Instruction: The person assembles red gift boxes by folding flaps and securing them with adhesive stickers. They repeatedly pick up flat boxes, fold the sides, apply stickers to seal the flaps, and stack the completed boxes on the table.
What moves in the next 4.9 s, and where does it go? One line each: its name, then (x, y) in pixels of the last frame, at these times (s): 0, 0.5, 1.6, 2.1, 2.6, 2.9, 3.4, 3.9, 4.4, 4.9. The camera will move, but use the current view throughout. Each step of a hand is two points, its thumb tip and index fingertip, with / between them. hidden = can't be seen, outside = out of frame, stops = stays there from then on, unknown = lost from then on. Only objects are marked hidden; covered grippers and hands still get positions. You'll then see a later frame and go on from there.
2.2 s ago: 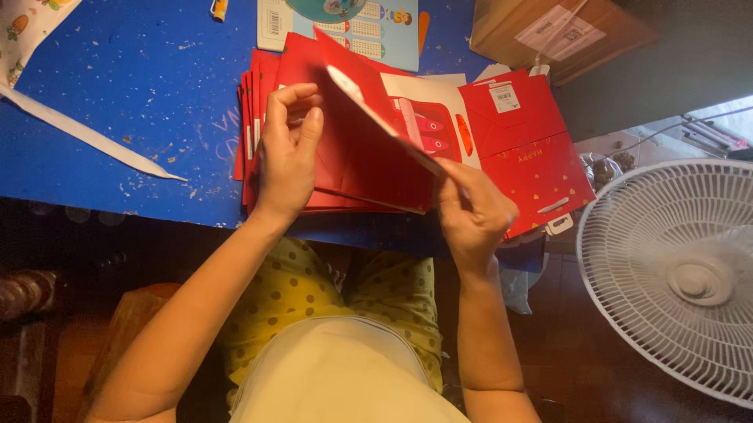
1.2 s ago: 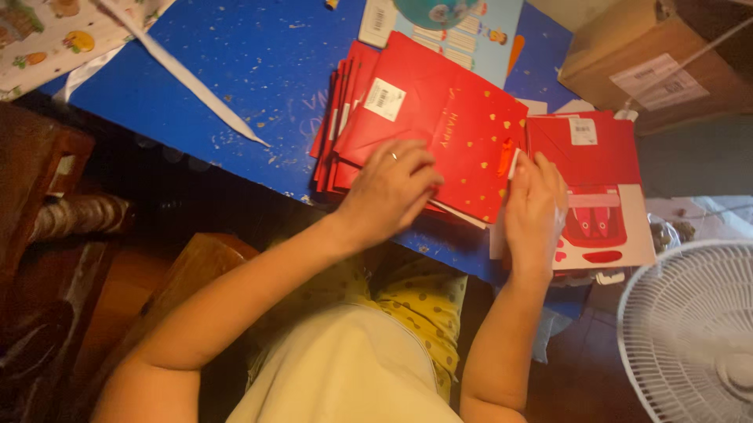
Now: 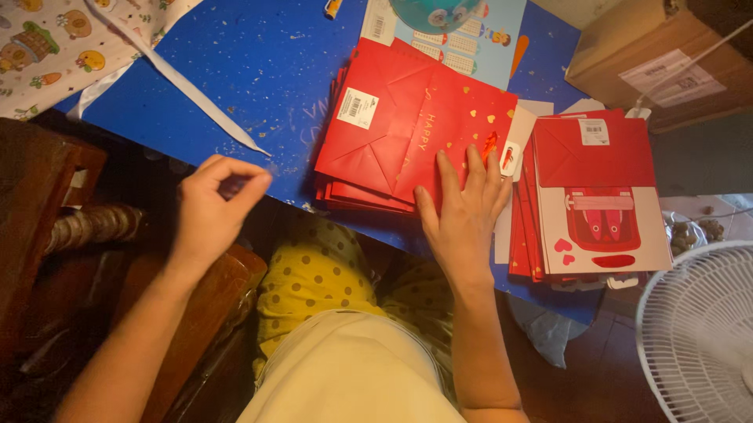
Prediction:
red Happy gift bag with gold hearts: (418, 127) (418, 127) (418, 127) (418, 127) (418, 127) (426, 137) (554, 128) (611, 194) stops
left hand: (263, 180)/(259, 178) (416, 127)/(406, 123) (415, 131)/(399, 102) (421, 152)/(402, 104) (427, 161)/(405, 103) (432, 162)/(408, 103) (432, 129)/(420, 104) (430, 159)/(436, 127) (408, 173)/(414, 158) (166, 158)/(178, 183)

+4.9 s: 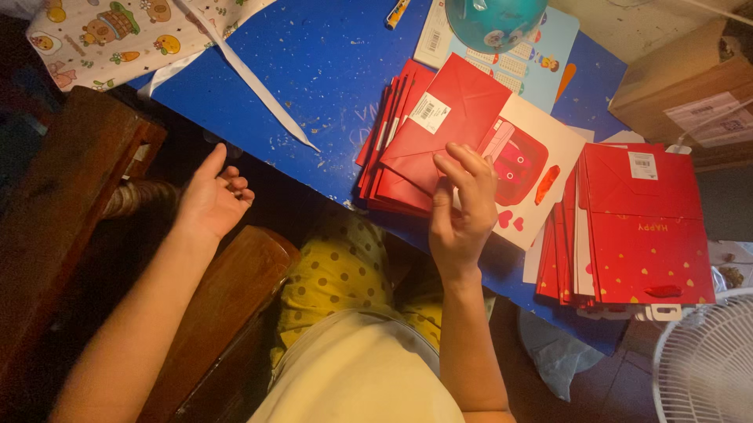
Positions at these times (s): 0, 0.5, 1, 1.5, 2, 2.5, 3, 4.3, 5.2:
red and white typewriter gift bag: (485, 150) (485, 150) (485, 150) (485, 150) (485, 150) (485, 150) (485, 150) (485, 150) outside
left hand: (221, 142)/(228, 167) (333, 166)/(325, 161) (465, 160)/(478, 152) (466, 143)/(464, 144) (471, 147)/(462, 148) (474, 152)/(470, 146) (487, 152)/(474, 128) (453, 171)/(466, 165) (471, 217)/(473, 218)
right hand: (442, 181)/(439, 159) (464, 188)/(467, 167) (495, 202)/(508, 168) (498, 203)/(509, 165) (498, 204)/(510, 168) (496, 205)/(506, 172) (494, 209)/(502, 172) (453, 215)/(472, 184) outside

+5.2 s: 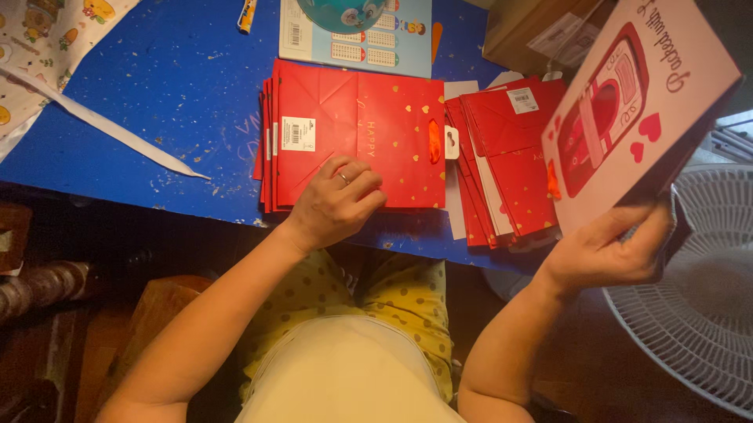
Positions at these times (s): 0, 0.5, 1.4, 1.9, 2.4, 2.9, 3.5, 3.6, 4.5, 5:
red and white typewriter gift bag: (635, 123) (529, 121) (551, 125) (534, 147) stops
left hand: (372, 198)/(373, 199) (372, 202)/(374, 202) (373, 202)/(375, 201) (291, 197)/(288, 193) (74, 192)/(96, 206) (282, 184)/(275, 176) (343, 151)/(324, 103) (342, 155)/(330, 114) (349, 186)/(346, 162) (357, 185)/(350, 164)
right hand: (651, 202)/(654, 180) (474, 177)/(497, 151) (507, 137)/(518, 149) (415, 129)/(421, 132) (268, 200)/(269, 199) (317, 176)/(317, 153) (381, 119)/(379, 116) (384, 115)/(376, 110) (384, 143)/(362, 138) (388, 143)/(374, 111)

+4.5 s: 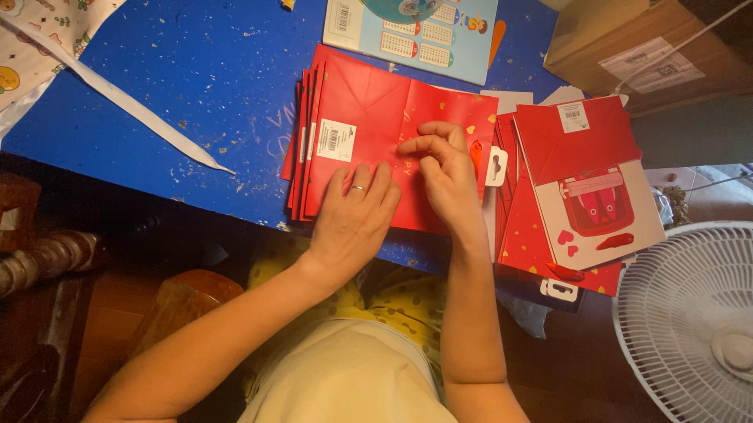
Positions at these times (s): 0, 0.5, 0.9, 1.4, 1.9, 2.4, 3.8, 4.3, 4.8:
red and white typewriter gift bag: (588, 182) (588, 182) (593, 184) (606, 189) hidden hidden hidden hidden hidden
red Happy gift bag with gold hearts: (402, 147) (402, 147) (402, 147) (401, 151) (561, 150) (586, 184) stops
left hand: (386, 206)/(387, 180) (393, 202)/(389, 181) (399, 206)/(406, 185) (404, 208)/(419, 194) (427, 269)/(443, 266) (422, 223)/(434, 215) (408, 154)/(410, 124) (351, 138)/(360, 94) (363, 129)/(371, 100)
right hand: (429, 160)/(405, 151) (434, 163)/(425, 126) (519, 184)/(532, 154) (497, 183)/(512, 170) (641, 240)/(645, 230) (647, 252)/(690, 245) outside (421, 144)/(401, 132) (418, 169)/(396, 156)

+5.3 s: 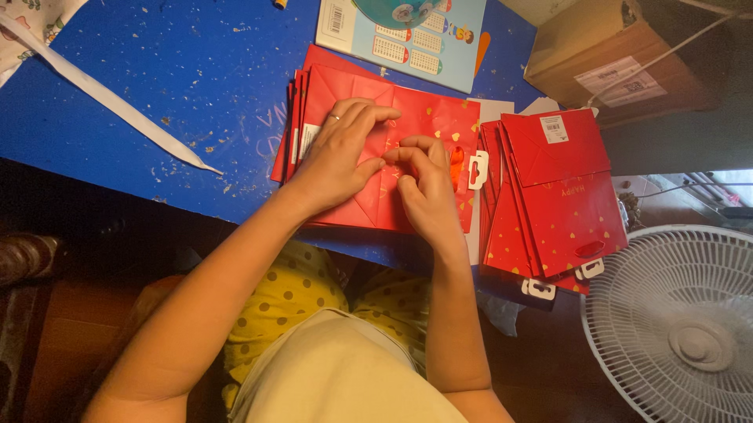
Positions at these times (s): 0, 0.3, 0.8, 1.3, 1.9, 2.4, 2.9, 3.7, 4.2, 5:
red Happy gift bag with gold hearts: (388, 153) (388, 153) (388, 153) (388, 153) (388, 153) (395, 157) (602, 180) (569, 187) stops
left hand: (382, 163)/(394, 114) (377, 162)/(393, 107) (388, 154)/(387, 88) (398, 160)/(387, 91) (364, 143)/(387, 97) (382, 140)/(398, 99) (402, 159)/(415, 144) (403, 165)/(396, 113) (391, 146)/(387, 99) (375, 145)/(380, 94)
right hand: (409, 178)/(389, 159) (409, 179)/(400, 141) (410, 179)/(416, 129) (464, 175)/(474, 147) (479, 177)/(495, 156) (472, 194)/(503, 173) (648, 266)/(696, 262) unknown

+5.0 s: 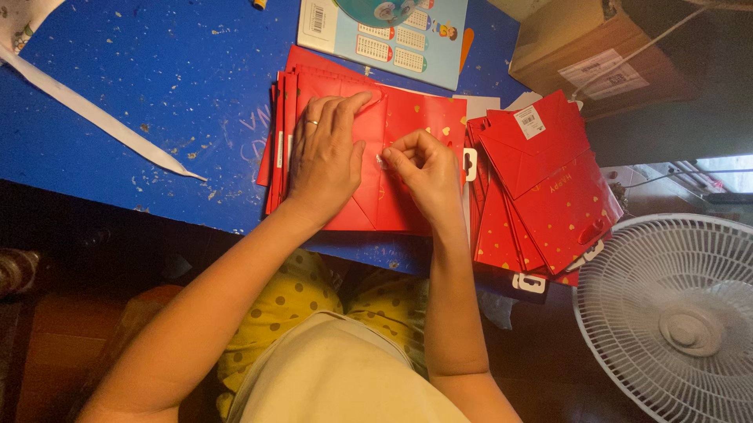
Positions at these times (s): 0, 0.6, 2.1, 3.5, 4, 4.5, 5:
red Happy gift bag with gold hearts: (379, 155) (379, 155) (379, 155) (379, 155) (379, 155) (379, 155) (474, 184)
left hand: (361, 145)/(363, 94) (363, 145)/(369, 110) (370, 147)/(374, 98) (371, 149)/(377, 105) (387, 158)/(379, 100) (371, 155)/(382, 113) (389, 108)/(387, 96)
right hand: (389, 151)/(392, 153) (382, 154)/(389, 157) (407, 148)/(416, 136) (385, 166)/(401, 144) (387, 228)/(405, 176) (399, 237)/(401, 197) (510, 213)/(514, 201)

